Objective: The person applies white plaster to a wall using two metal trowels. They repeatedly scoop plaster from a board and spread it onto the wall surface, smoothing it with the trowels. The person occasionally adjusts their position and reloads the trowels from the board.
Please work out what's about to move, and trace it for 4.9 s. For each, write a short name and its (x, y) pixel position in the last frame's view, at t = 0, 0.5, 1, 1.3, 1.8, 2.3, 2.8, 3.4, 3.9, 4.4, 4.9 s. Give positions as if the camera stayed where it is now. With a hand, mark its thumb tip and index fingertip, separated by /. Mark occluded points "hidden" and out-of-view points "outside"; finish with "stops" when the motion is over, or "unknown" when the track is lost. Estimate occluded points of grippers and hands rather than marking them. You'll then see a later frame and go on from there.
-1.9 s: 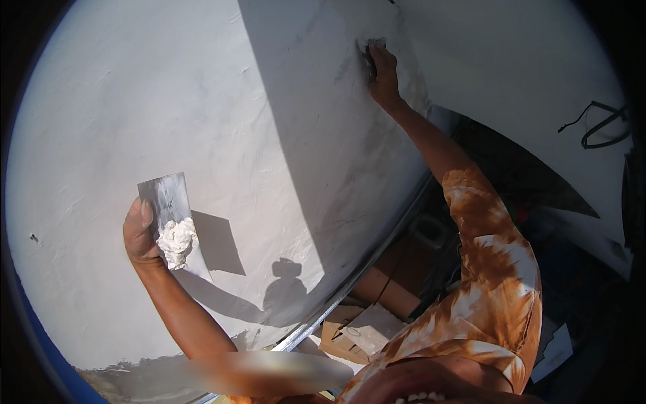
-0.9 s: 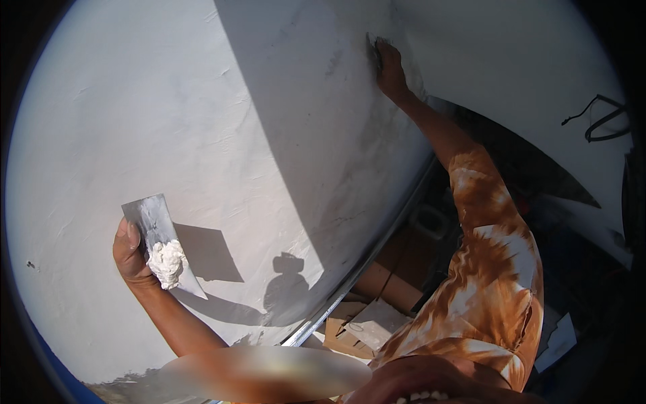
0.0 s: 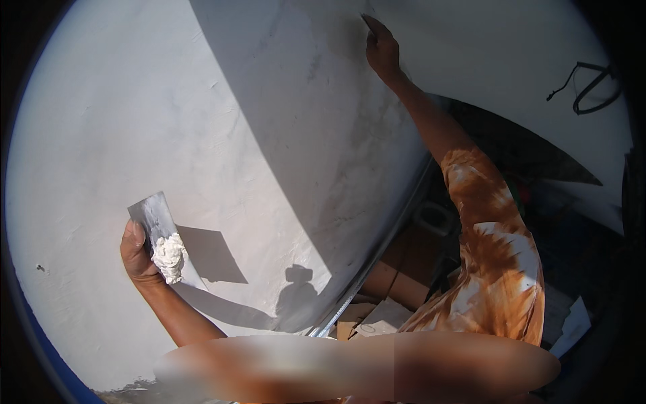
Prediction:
wide metal trowel blade: (164, 238) (162, 238) (163, 236) (163, 233) (163, 234) (163, 234) (164, 233) (166, 220) (320, 290) (394, 386) (396, 323)
smaller metal trowel blade: (368, 26) (366, 23) (366, 36) (312, 63) (350, 53) (344, 58) (351, 97) (395, 146) (427, 276) (422, 326) outside
left hand: (133, 222)/(150, 208) (134, 222)/(149, 207) (134, 219)/(150, 205) (134, 218)/(150, 204) (133, 222)/(149, 205) (133, 220)/(150, 203) (133, 218)/(149, 201) (136, 205)/(152, 189) (291, 319)/(289, 278) (396, 385)/(395, 384) (377, 327)/(388, 313)
right hand: (371, 39)/(364, 20) (372, 37)/(367, 21) (362, 51)/(366, 45) (331, 81)/(329, 63) (359, 66)/(357, 48) (356, 75)/(354, 58) (362, 102)/(356, 84) (393, 153)/(393, 139) (451, 262)/(431, 257) (425, 321)/(411, 316) outside

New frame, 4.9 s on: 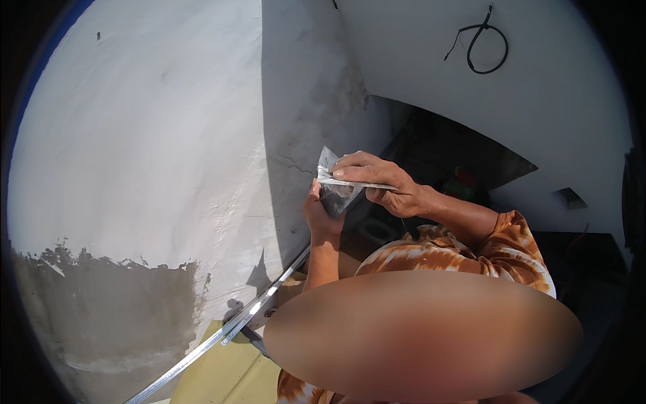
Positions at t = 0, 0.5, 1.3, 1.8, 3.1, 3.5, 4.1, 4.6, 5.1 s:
wide metal trowel blade: (334, 185) (305, 202) (203, 97) (164, 76) (156, 84) (145, 90) (138, 98) (133, 97) (133, 94)
smaller metal trowel blade: (353, 182) (369, 175) (350, 81) (337, 5) outside (336, 25) (334, 22) (347, 21) (338, 42)
left hand: (316, 183)/(326, 174) (277, 195)/(288, 186) (184, 85)/(196, 81) (158, 53)/(165, 56) (149, 61)/(157, 65) (139, 69)/(146, 73) (131, 73)/(135, 81) stops
right hand: (364, 191)/(338, 174) (387, 182)/(353, 183) (357, 85)/(350, 82) (343, 13)/(344, 8) (343, 5)/outside (338, 38)/(341, 27) (340, 28)/(336, 14) (346, 26)/(345, 13) (347, 47)/(341, 36)

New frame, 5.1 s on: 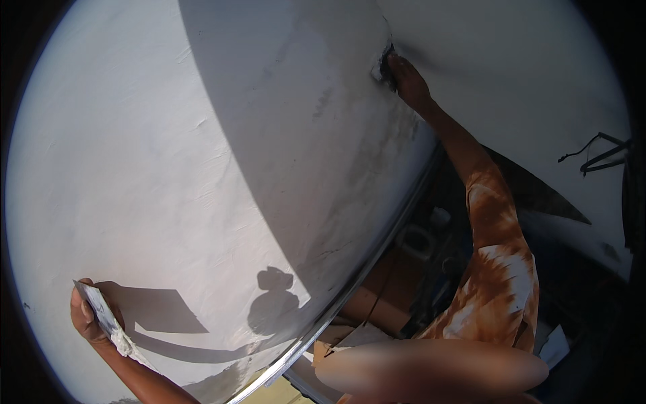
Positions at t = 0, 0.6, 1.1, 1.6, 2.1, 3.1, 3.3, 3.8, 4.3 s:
wide metal trowel blade: (107, 318) (109, 318) (109, 314) (109, 310) (111, 303) (115, 298) (112, 296) stops
smaller metal trowel blade: (385, 66) (369, 55) (375, 87) (348, 95) (342, 14) (333, 120) (378, 50) (371, 117) (358, 81)
left hand: (84, 301)/(90, 283) (81, 298)/(89, 282) (83, 295)/(89, 273) (82, 294)/(93, 272) (81, 285)/(91, 261) (85, 280)/(94, 254) (83, 279)/(92, 251) stops
right hand: (399, 74)/(390, 56) (378, 74)/(375, 49) (383, 94)/(378, 75) (358, 115)/(358, 85) (356, 26)/outside (353, 135)/(342, 104) (388, 72)/(380, 46) (374, 129)/(370, 105) (363, 110)/(364, 94)

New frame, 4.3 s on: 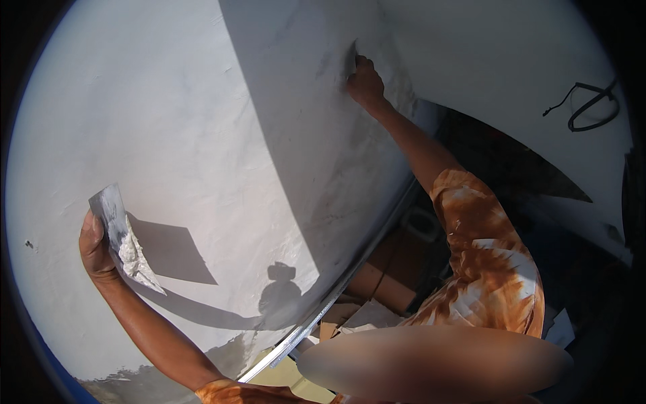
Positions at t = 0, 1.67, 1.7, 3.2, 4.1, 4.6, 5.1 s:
wide metal trowel blade: (121, 236) (340, 401) (338, 402) (363, 364) (323, 362) (311, 339) (310, 323)
smaller metal trowel blade: (354, 57) (317, 371) (316, 374) outside (399, 351) (420, 313) (397, 321)
left hand: (95, 218)/(108, 194) (339, 402)/(332, 398) (336, 403)/(329, 398) (343, 368)/(346, 356) (302, 370)/(300, 356) (291, 350)/(291, 331) (287, 343)/(284, 315)
right hand: (359, 81)/(360, 68) (318, 379)/(332, 367) (316, 381)/(332, 370) outside (403, 345)/(396, 341) (422, 309)/(417, 304) (407, 319)/(403, 306)

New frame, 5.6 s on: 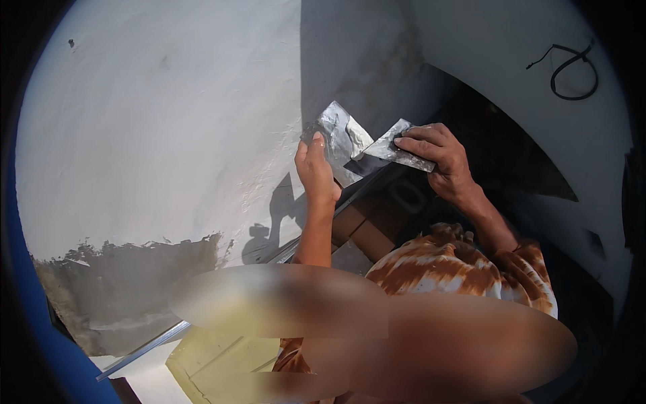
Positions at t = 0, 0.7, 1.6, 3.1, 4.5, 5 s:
wide metal trowel blade: (341, 143) (176, 79) (164, 92) (159, 100) (151, 110) (149, 111)
smaller metal trowel blade: (401, 146) (428, 27) outside (382, 24) outside (405, 13)
left hand: (317, 133)/(325, 130) (147, 74)/(160, 66) (136, 82)/(153, 78) (130, 92)/(146, 86) (122, 100)/(135, 95) (120, 103)/(133, 96)
right hand: (412, 159)/(396, 145) (427, 29)/(426, 27) outside (389, 34)/(387, 19) (400, 9)/outside (401, 22)/(404, 8)

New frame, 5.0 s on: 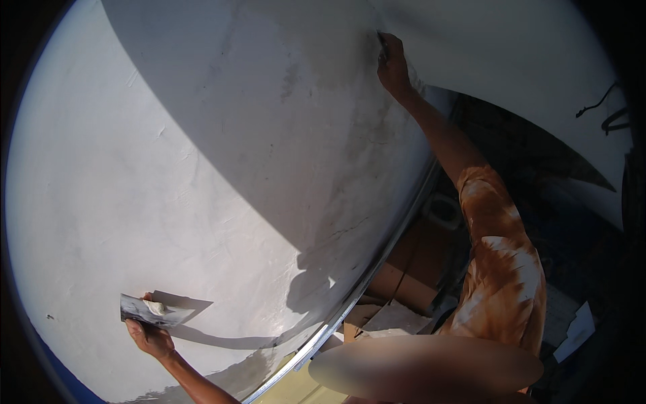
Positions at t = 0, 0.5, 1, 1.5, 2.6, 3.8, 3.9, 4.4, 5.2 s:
wide metal trowel blade: (152, 310) (151, 310) (151, 308) (151, 305) (153, 307) (246, 304) (259, 328) (341, 352) (355, 368)
smaller metal trowel blade: (382, 45) (365, 41) (379, 75) (320, 111) (331, 114) (381, 271) (380, 309) (367, 399) (401, 333)
left hand: (127, 322)/(131, 299) (126, 322)/(130, 299) (127, 321)/(129, 296) (127, 317)/(130, 294) (127, 319)/(130, 296) (204, 309)/(220, 299) (243, 348)/(255, 333) (328, 359)/(329, 346) (341, 371)/(338, 368)
right hand: (381, 61)/(377, 40) (376, 58)/(370, 38) (369, 98)/(373, 84) (334, 129)/(328, 108) (341, 128)/(333, 100) (385, 280)/(381, 270) (392, 301)/(380, 295) outside/(370, 393) (405, 330)/(391, 323)

